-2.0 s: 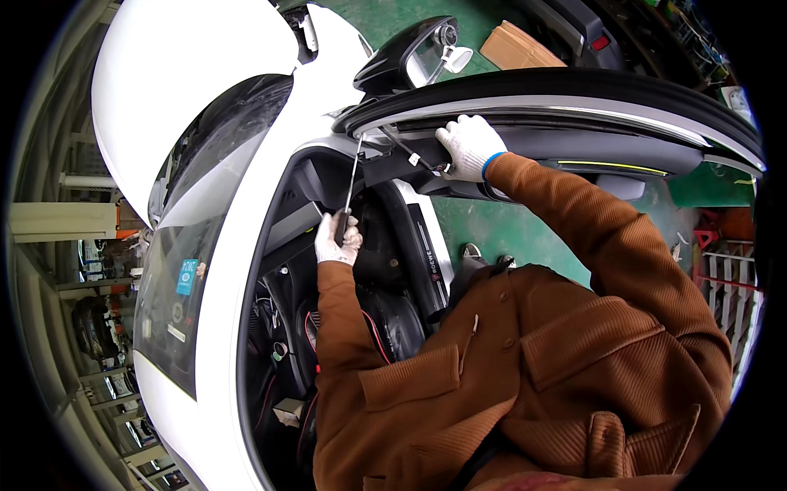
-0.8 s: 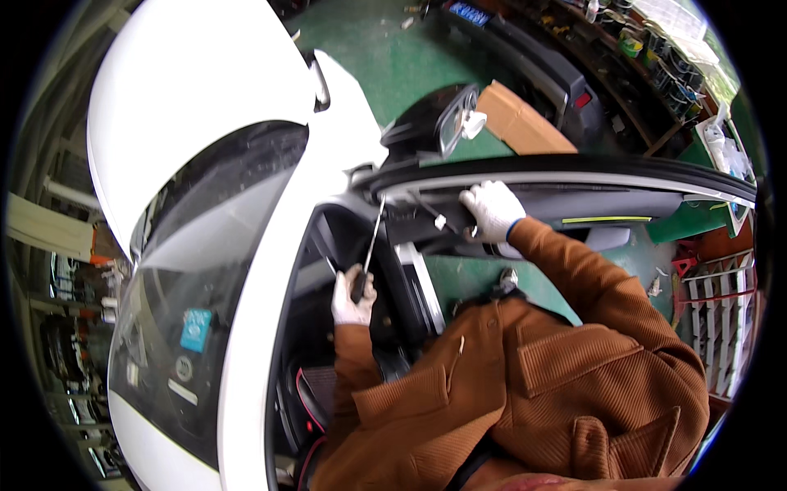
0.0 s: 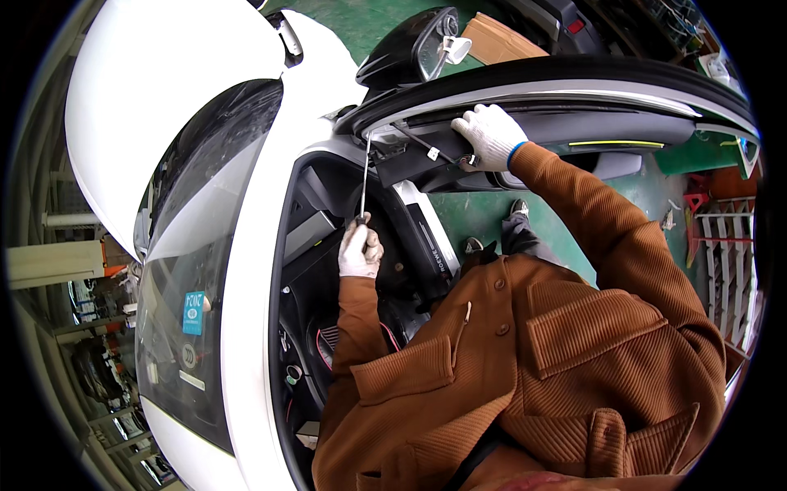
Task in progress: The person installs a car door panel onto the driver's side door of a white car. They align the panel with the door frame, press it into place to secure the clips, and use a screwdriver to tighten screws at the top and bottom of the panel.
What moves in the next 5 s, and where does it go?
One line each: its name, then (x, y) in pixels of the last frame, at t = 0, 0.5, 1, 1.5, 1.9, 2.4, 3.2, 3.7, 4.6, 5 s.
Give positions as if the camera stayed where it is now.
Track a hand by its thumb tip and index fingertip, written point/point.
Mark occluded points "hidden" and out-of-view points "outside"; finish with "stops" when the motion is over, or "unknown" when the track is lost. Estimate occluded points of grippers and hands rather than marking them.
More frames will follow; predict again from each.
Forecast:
left hand: (361, 227)/(368, 215) (357, 223)/(366, 216) (347, 230)/(370, 219) (341, 227)/(362, 212) (357, 226)/(348, 215) (365, 224)/(355, 216) (335, 225)/(362, 211) (332, 224)/(353, 209) (367, 223)/(360, 215) (351, 225)/(365, 220)

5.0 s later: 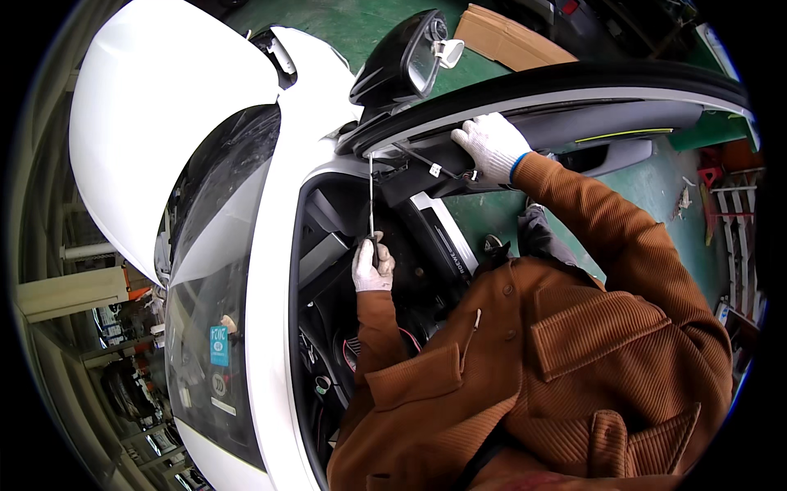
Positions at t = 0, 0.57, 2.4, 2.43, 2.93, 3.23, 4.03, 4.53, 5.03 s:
left hand: (364, 242)/(378, 236) (371, 236)/(382, 228) (365, 233)/(385, 221) (366, 234)/(386, 222) (374, 232)/(376, 220) (368, 232)/(388, 221) (373, 231)/(388, 227) (370, 230)/(388, 226) (379, 228)/(385, 228)

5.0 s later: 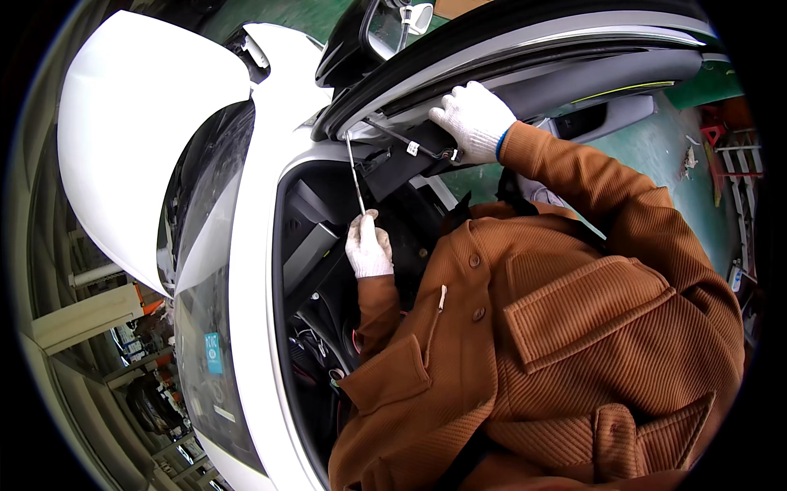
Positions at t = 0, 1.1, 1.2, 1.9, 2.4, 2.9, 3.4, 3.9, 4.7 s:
long screwdriver with black handle: (358, 191) (387, 184) (387, 181) (385, 182) (391, 195) (390, 194) (393, 195) (395, 194) (400, 187)
left hand: (367, 214)/(374, 213) (389, 211)/(408, 208) (389, 208)/(410, 205) (395, 212)/(374, 211) (391, 259)/(421, 246) (399, 256)/(420, 246) (415, 247)/(417, 239) (404, 259)/(418, 245) (433, 231)/(423, 224)
right hand: (455, 155)/(448, 118) (460, 135)/(440, 102) (466, 135)/(444, 102) (422, 216)/(423, 210) (391, 233)/(390, 231) (391, 228)/(394, 228) (393, 226)/(398, 225) (392, 222)/(397, 223) (400, 214)/(409, 216)

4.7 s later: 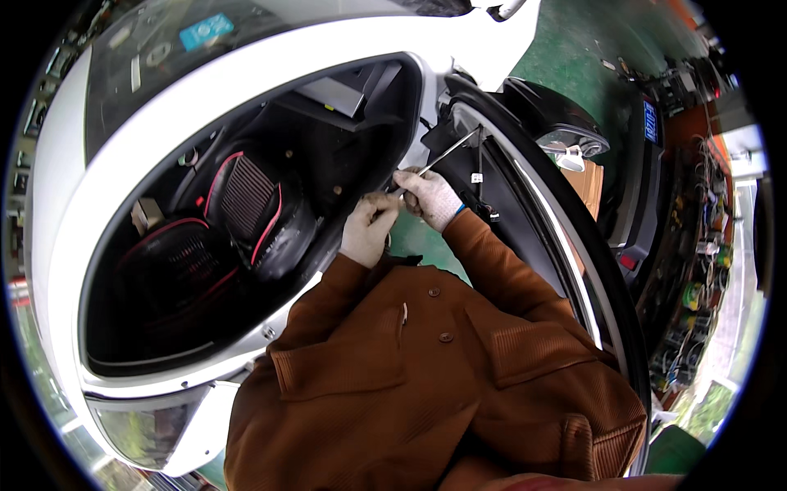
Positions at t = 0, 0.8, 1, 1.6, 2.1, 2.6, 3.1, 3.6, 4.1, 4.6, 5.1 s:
long screwdriver with black handle: (425, 169) (422, 166) (425, 164) (424, 163) (424, 161) (426, 160) (433, 157) (435, 163) (431, 166) (446, 157) (441, 157)
left hand: (394, 209)/(397, 198) (378, 189)/(384, 177) (372, 185)/(389, 184) (381, 186)/(393, 188) (377, 173)/(393, 182) (397, 179)/(402, 178) (412, 184)/(416, 165) (414, 180)/(426, 177) (399, 161)/(414, 174) (393, 160)/(404, 161) (412, 167)/(408, 158)
right hand: (401, 175)/(398, 182) (404, 175)/(397, 178) (403, 168)/(397, 172) (403, 168)/(396, 168) (408, 168)/(401, 165) (414, 169)/(407, 176) (509, 178)/(511, 172) (498, 186)/(508, 183) (456, 180)/(457, 161) (411, 209)/(417, 204) (399, 196)/(403, 189)

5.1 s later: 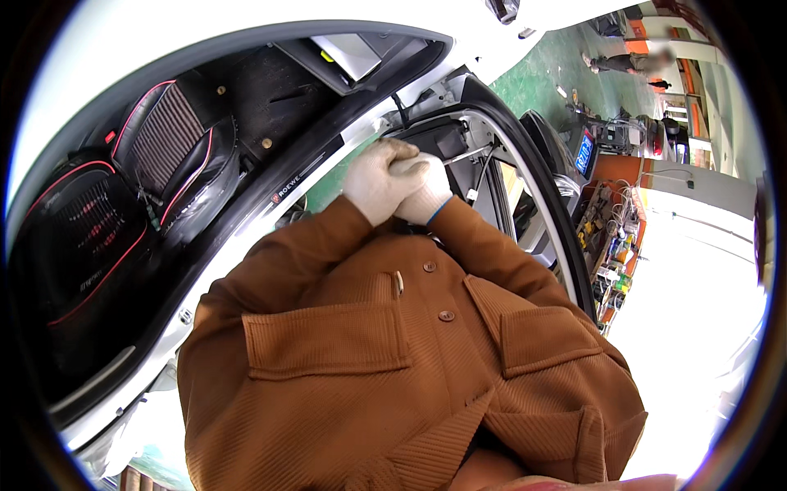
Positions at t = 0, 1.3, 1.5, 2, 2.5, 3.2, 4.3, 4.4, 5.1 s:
long screwdriver with black handle: (445, 162) (453, 168) (453, 171) (448, 168) (422, 151) (380, 139) (410, 154) (408, 154) (428, 175)
left hand: (421, 167)/(411, 153) (412, 157)/(412, 158) (406, 159)/(411, 167) (362, 179)/(368, 197) (340, 175)/(335, 160) (323, 166)/(320, 147) (348, 169)/(356, 167) (338, 162)/(356, 179) (376, 173)/(388, 204)
right hand: (380, 186)/(383, 178) (385, 191)/(389, 185) (390, 197)/(393, 192) (386, 190)/(386, 188) (400, 167)/(398, 163) (365, 151)/(358, 158) (381, 155)/(376, 170) (378, 158)/(375, 161) (404, 175)/(389, 176)

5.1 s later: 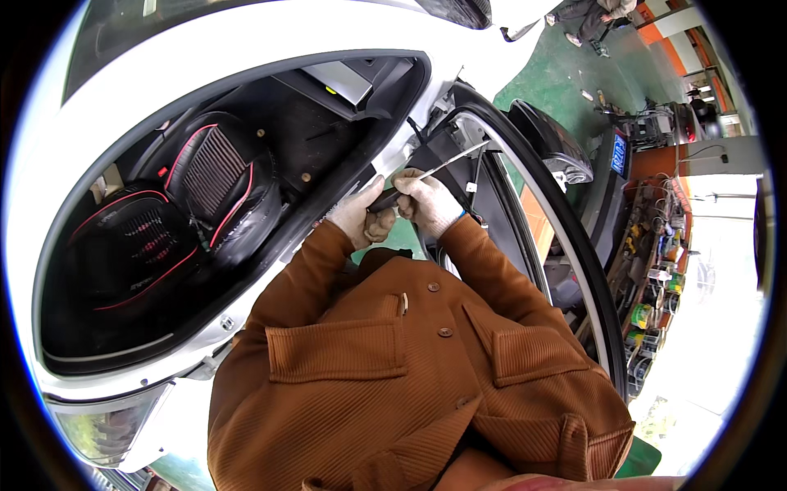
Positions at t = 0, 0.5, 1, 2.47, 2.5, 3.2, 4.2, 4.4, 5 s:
long screwdriver with black handle: (425, 176) (437, 170) (440, 174) (311, 211) (310, 208) (292, 182) hidden hidden hidden
black mirror cable with white tag: (471, 187) (471, 187) (471, 187) (471, 187) (471, 187) (471, 187) (441, 161) (446, 130) (439, 106)
left hand: (379, 180)/(392, 205) (414, 198)/(419, 178) (412, 206)/(411, 215) (321, 226)/(318, 231) (320, 221)/(317, 226) (297, 183)/(298, 188) (427, 180)/(433, 185) (412, 122)/(422, 151) (430, 96)/(447, 106)
right hand: (402, 178)/(393, 183) (492, 201)/(484, 199) (431, 178)/(421, 180) (586, 153)/(585, 147) (588, 151)/(586, 146) (591, 162)/(600, 153) (442, 215)/(452, 194) (472, 204)/(485, 189) (464, 194)/(481, 182)

